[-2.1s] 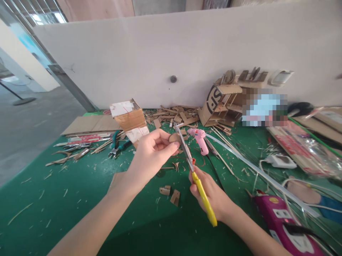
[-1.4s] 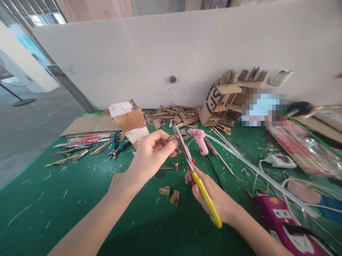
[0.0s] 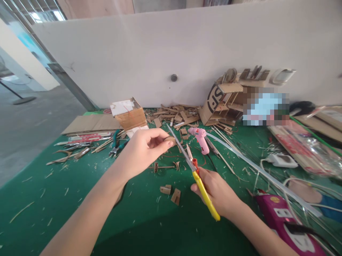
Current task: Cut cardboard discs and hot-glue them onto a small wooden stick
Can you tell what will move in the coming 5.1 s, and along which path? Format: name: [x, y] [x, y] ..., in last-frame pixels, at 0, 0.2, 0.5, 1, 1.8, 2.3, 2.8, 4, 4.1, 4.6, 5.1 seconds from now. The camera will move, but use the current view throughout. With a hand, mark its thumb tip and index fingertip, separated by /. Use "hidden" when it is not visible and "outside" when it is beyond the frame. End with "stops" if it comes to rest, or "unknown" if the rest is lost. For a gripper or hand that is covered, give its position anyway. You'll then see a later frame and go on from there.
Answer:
scissors with yellow and red handles: [194, 172] [194, 171] [194, 171] [197, 169] [198, 165] [201, 162] [199, 164] [195, 166] [195, 166] [193, 170] [193, 171]
small round cardboard disc: [170, 140] [170, 140] [168, 139] [170, 136] [172, 134] [170, 135] [166, 131] [167, 132] [169, 133] [172, 135] [172, 134]
left hand: [175, 142]/[173, 147] [174, 141]/[174, 146] [173, 139]/[172, 142] [176, 140]/[174, 141] [177, 141]/[177, 127] [180, 144]/[167, 133] [174, 135]/[175, 122] [169, 131]/[163, 130] [171, 131]/[165, 131] [175, 134]/[170, 135] [176, 134]/[168, 138]
right hand: [189, 183]/[200, 185] [188, 183]/[198, 185] [190, 184]/[190, 182] [194, 182]/[187, 177] [194, 170]/[190, 178] [197, 166]/[190, 175] [195, 168]/[190, 177] [193, 177]/[187, 175] [192, 178]/[187, 177] [190, 182]/[186, 178] [190, 182]/[187, 179]

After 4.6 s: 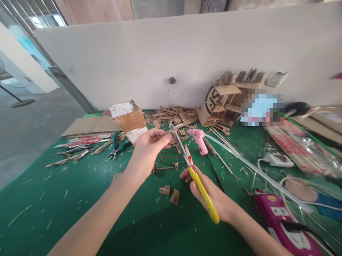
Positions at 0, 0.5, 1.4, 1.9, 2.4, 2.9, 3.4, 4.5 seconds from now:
left hand: [174, 135]/[168, 136] [174, 135]/[166, 139] [175, 138]/[168, 142] [177, 139]/[169, 144] [179, 141]/[171, 145] [176, 140]/[168, 144] [176, 142]/[167, 144] [173, 145]/[163, 147]
right hand: [189, 182]/[185, 178] [188, 182]/[186, 180] [188, 181]/[191, 185] [188, 183]/[190, 184] [188, 181]/[191, 185] [187, 181]/[193, 187] [187, 182]/[193, 187] [188, 185]/[191, 185]

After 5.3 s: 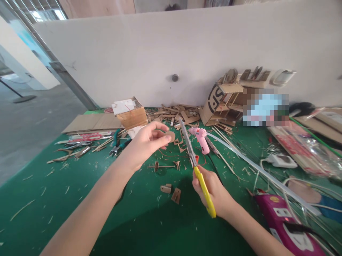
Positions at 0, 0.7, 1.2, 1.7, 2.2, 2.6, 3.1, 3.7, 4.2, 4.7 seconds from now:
scissors with yellow and red handles: [196, 168] [196, 164] [173, 142] [168, 136] [173, 138] stops
small round cardboard disc: [170, 136] [156, 122] [153, 121] [155, 120] [170, 138] [169, 160] [181, 171] [183, 174] stops
thin wooden stick with cardboard disc: [167, 166] [167, 166] [167, 166] [167, 166] [167, 166] [167, 166] [167, 166] [167, 167] [163, 164] [177, 169]
small pierced cardboard disc: [156, 167] [156, 167] [156, 167] [156, 167] [156, 167] [156, 167] [156, 168] [156, 168] [158, 166] [172, 172]
left hand: [172, 136]/[169, 132] [163, 127]/[160, 116] [161, 123]/[154, 117] [160, 125]/[157, 116] [175, 145]/[169, 138] [170, 166]/[171, 154] [173, 174]/[179, 162] [157, 175]/[162, 161] [171, 175]/[170, 161] [175, 182]/[177, 166]
right hand: [190, 178]/[197, 184] [190, 171]/[198, 182] [173, 151]/[180, 152] [168, 133]/[170, 130] [191, 171]/[188, 164] [186, 172]/[182, 159] [184, 177]/[182, 170] [186, 178]/[183, 171] [182, 179]/[180, 163] [185, 174]/[184, 177]

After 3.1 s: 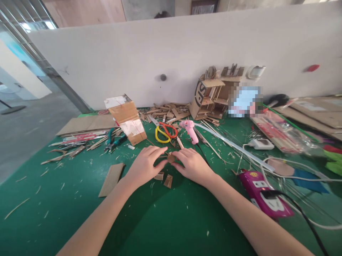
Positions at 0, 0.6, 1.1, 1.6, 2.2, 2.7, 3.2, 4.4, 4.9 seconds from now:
thin wooden stick with cardboard disc: [164, 156] [160, 157] [155, 152] [168, 157] [175, 150] [180, 149] [179, 157] [177, 160] [175, 159]
small pierced cardboard disc: [148, 157] [149, 158] [149, 153] [162, 157] [144, 144] [157, 159] hidden hidden hidden
left hand: [164, 160]/[169, 149] [150, 164]/[154, 151] [161, 160]/[160, 149] [165, 165]/[167, 152] [150, 149]/[151, 142] [165, 162]/[168, 151] [172, 168]/[172, 158] [172, 166]/[172, 163] [171, 166]/[169, 164]
right hand: [174, 163]/[173, 158] [177, 164]/[174, 159] [172, 164]/[169, 149] [174, 159]/[173, 162] [182, 153]/[180, 158] [187, 151]/[186, 152] [185, 157]/[184, 159] [184, 160]/[184, 162] [179, 157]/[180, 161]

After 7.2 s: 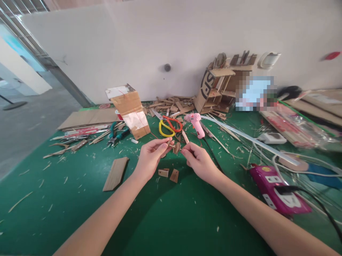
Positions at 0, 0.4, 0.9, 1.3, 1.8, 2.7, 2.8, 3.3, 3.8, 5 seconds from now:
small round cardboard disc: [173, 146] [174, 146] [174, 144] [174, 147] [173, 146] [173, 147] [173, 147] [176, 150] hidden [181, 140]
left hand: [168, 144]/[169, 140] [168, 145]/[170, 141] [167, 143]/[170, 140] [168, 145]/[170, 141] [169, 144]/[173, 142] [169, 144]/[173, 143] [169, 144]/[173, 143] [174, 149]/[176, 145] [167, 147]/[169, 137] [184, 156]/[179, 153]
right hand: [182, 149]/[185, 156] [183, 149]/[185, 160] [185, 153]/[187, 159] [183, 150]/[185, 162] [186, 158]/[187, 166] [187, 159]/[188, 168] [186, 158]/[188, 167] [184, 151]/[186, 163] unknown

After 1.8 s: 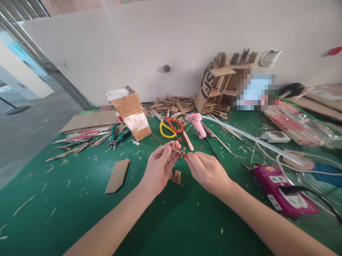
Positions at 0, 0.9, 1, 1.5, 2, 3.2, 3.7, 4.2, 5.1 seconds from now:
small round cardboard disc: [174, 147] [174, 148] [174, 148] [177, 151] hidden [182, 141] [177, 138] [174, 140] [161, 133]
thin wooden stick with cardboard disc: [181, 152] [181, 153] [180, 153] [181, 154] hidden [182, 145] [176, 144] [173, 145] [161, 138]
pink hot glue gun: [197, 122] [197, 122] [197, 122] [197, 122] [197, 122] [197, 122] [197, 122] [195, 120] [206, 140]
left hand: [170, 146]/[174, 143] [170, 145]/[174, 144] [170, 145]/[174, 144] [175, 150]/[177, 147] [168, 148]/[170, 138] [185, 157]/[180, 154] [179, 151]/[177, 148] [179, 152]/[174, 153] [166, 144]/[163, 145]
right hand: [188, 159]/[188, 167] [188, 160]/[189, 169] [187, 159]/[189, 168] [185, 153]/[187, 164] unknown

